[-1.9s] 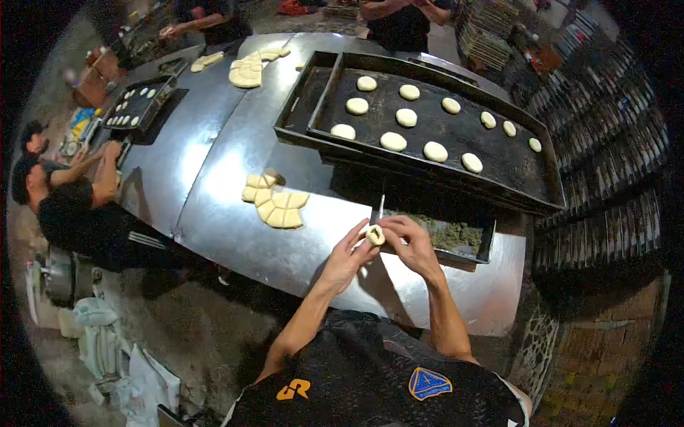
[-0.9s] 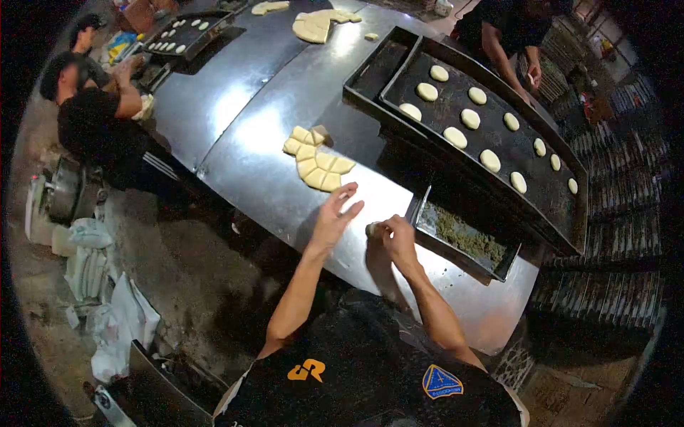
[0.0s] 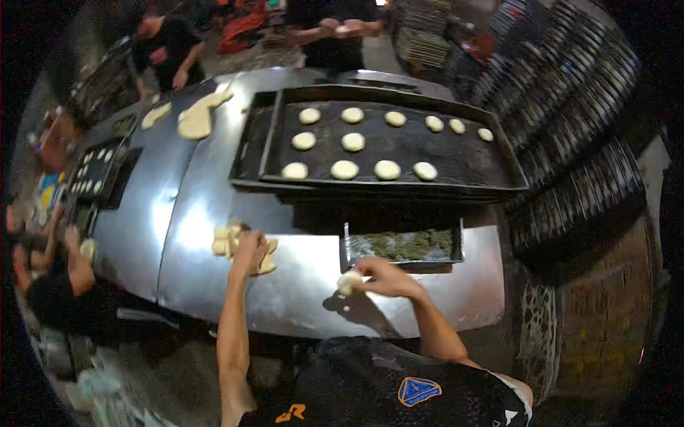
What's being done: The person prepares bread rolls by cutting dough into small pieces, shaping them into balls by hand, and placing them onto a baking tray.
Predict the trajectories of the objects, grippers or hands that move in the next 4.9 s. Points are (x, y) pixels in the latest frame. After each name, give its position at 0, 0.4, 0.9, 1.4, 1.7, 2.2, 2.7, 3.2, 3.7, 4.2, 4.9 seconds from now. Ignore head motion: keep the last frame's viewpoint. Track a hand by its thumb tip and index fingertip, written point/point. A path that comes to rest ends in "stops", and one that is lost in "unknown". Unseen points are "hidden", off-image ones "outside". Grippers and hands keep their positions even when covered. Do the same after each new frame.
pale dough piece: (348, 283) (456, 169) stops
pale dough piece: (268, 247) (316, 251) (341, 274) (331, 269) (329, 266) (322, 266) (359, 248) (357, 245) (335, 260) (310, 270) (429, 211)
left hand: (268, 249)/(263, 244) (315, 251)/(312, 243) (341, 279)/(336, 268) (327, 268)/(330, 263) (325, 264)/(329, 260) (316, 265)/(321, 262) (361, 248)/(365, 246) (358, 253)/(360, 243) (326, 259)/(335, 247) (305, 264)/(306, 259) (247, 280)/(248, 274)
right hand: (357, 285)/(356, 272) (464, 166)/(466, 165) (345, 279)/(345, 267) (402, 217)/(406, 222) (404, 216)/(409, 215) (406, 219)/(410, 220) (371, 254)/(372, 237) (368, 256)/(359, 245) (345, 262)/(338, 250) (315, 268)/(312, 261) (289, 271)/(292, 260)

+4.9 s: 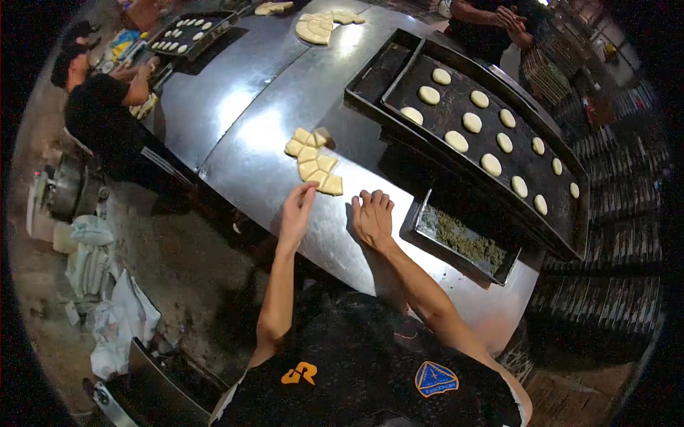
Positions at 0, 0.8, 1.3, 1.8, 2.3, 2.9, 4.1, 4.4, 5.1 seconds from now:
pale dough piece: (510, 221) (581, 228) (565, 231) stops
pale dough piece: (332, 186) (383, 220) (417, 235) (395, 231) (425, 226) (447, 225) (377, 218) (369, 229) (378, 243)
left hand: (316, 191)/(317, 186) (382, 225)/(379, 212) (410, 239)/(407, 217) (394, 226)/(394, 221) (421, 216)/(422, 221) (440, 228)/(440, 222) (369, 201)/(372, 196) (299, 207)/(304, 201) (298, 146)/(286, 146)
right hand: (356, 205)/(364, 196) (577, 229)/(580, 229) (421, 243)/(421, 230) (471, 212)/(472, 218) (442, 226)/(446, 215) (451, 231)/(456, 219) (385, 219)/(385, 214) (376, 190)/(388, 182) (387, 245)/(390, 236)

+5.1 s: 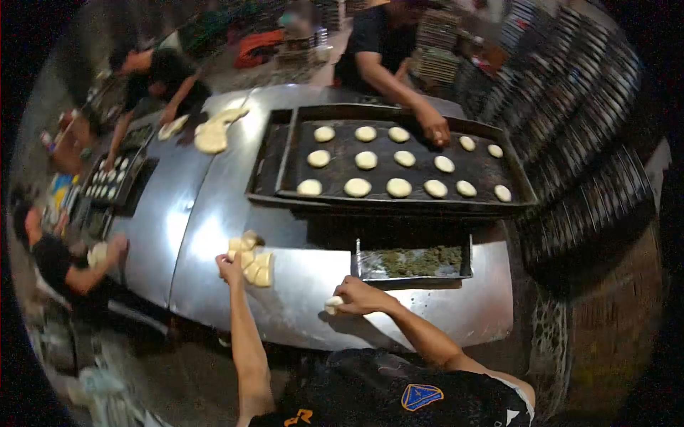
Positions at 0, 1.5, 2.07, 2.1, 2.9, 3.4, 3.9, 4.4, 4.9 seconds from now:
pale dough piece: (333, 305) (472, 166) stops
pale dough piece: (233, 257) (328, 288) (307, 292) (310, 291) (373, 260) (386, 251) (388, 244) (383, 244) (350, 253)
left hand: (236, 254)/(227, 257) (329, 288)/(327, 282) (305, 290)/(307, 287) (307, 289)/(309, 285) (365, 251)/(372, 256) (384, 249)/(387, 246) (390, 247)/(392, 240) (381, 245)/(387, 238) (341, 244)/(345, 243)
right hand: (340, 304)/(340, 295) (371, 235)/(378, 240) (397, 248)/(406, 243) (393, 251)/(402, 244) (387, 248)/(384, 242) (404, 250)/(402, 245) (397, 252)/(396, 239) (392, 250)/(390, 240) (354, 256)/(354, 247)

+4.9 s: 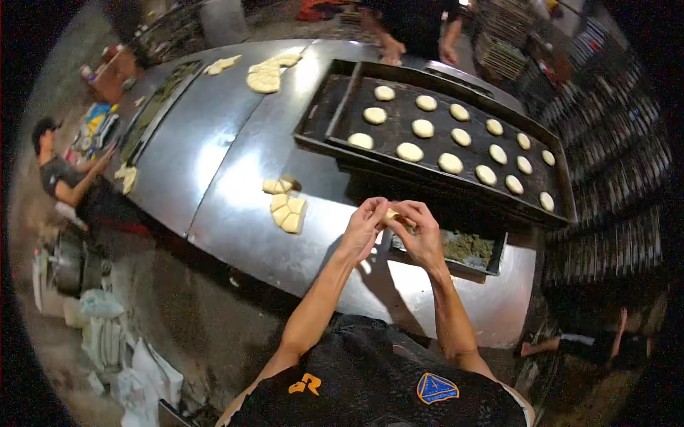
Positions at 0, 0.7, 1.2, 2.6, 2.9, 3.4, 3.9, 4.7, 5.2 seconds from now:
pale dough piece: (389, 216) hidden hidden (323, 134) stops
pale dough piece: (291, 223) (291, 223) (289, 221) (280, 258) (328, 239) (360, 248) (381, 239) (376, 248) (357, 250)
left hand: (384, 204)/(387, 204) (249, 286)/(251, 279) (296, 216)/(288, 227) (272, 259)/(273, 249) (323, 247)/(319, 232) (363, 245)/(364, 241) (373, 228)/(381, 234) (371, 247)/(374, 231) (348, 243)/(356, 238)
right hand: (394, 219)/(396, 210) (317, 228)/(325, 215) (345, 264)/(349, 254) (320, 138)/(322, 130) (334, 245)/(335, 232) (447, 202)/(454, 203) (404, 234)/(408, 220) (384, 245)/(382, 233) (362, 253)/(362, 239)

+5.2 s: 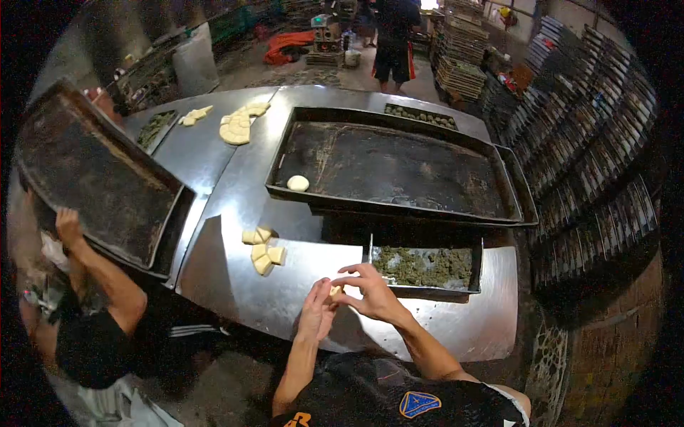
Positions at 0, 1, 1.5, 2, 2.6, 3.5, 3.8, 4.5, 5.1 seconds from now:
pale dough piece: (336, 290) (331, 295) (330, 296) (336, 184) stops
pale dough piece: (263, 265) (263, 265) (260, 260) (276, 288) (355, 293) (365, 275) (367, 274) (349, 281) (317, 281)
lump of green filling: hidden hidden hidden hidden hidden (372, 269) (369, 273) (351, 280) hidden
left hand: (325, 285)/(333, 279) (262, 311)/(264, 307) (269, 253)/(254, 257) (278, 290)/(271, 285) (351, 294)/(350, 289) (361, 269)/(368, 272) (362, 269)/(369, 270) (351, 286)/(358, 272) (312, 277)/(317, 272)
right hand: (339, 292)/(337, 280) (306, 264)/(313, 250) (321, 298)/(332, 291) (336, 188)/(338, 183) (361, 287)/(361, 281) (373, 279)/(379, 261) (371, 288)/(373, 267) (358, 290)/(353, 276) (322, 285)/(322, 278)

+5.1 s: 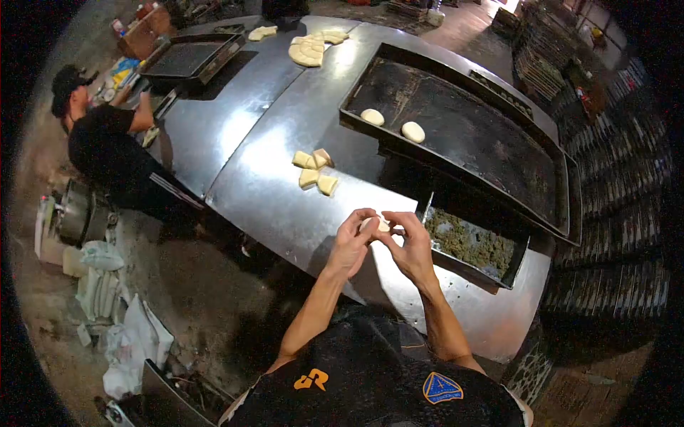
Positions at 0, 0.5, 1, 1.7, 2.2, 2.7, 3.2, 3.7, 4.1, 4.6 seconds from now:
pale dough piece: (378, 225) (366, 240) (413, 194) (457, 148) stops
pale dough piece: (309, 178) (309, 178) (309, 178) (325, 205) (408, 251) (396, 231) (411, 231) (402, 235) (382, 227) (373, 224)
lump of green filling: hidden hidden hidden hidden hidden (468, 208) (413, 229) (403, 235) hidden hidden
left hand: (371, 219)/(376, 215) (307, 225)/(310, 219) (306, 181)/(303, 187) (322, 206)/(314, 200) (404, 256)/(403, 251) (394, 225)/(397, 228) (408, 226)/(413, 227) (398, 235)/(405, 222) (374, 223)/(385, 218) (367, 218)/(373, 212)
right hand: (382, 231)/(384, 224) (383, 181)/(391, 171) (357, 229)/(365, 218) (458, 156)/(459, 157) (422, 248)/(423, 241) (459, 209)/(465, 209) (416, 247)/(421, 227) (409, 236)/(410, 225) (391, 231)/(391, 220) (382, 229)/(383, 222)

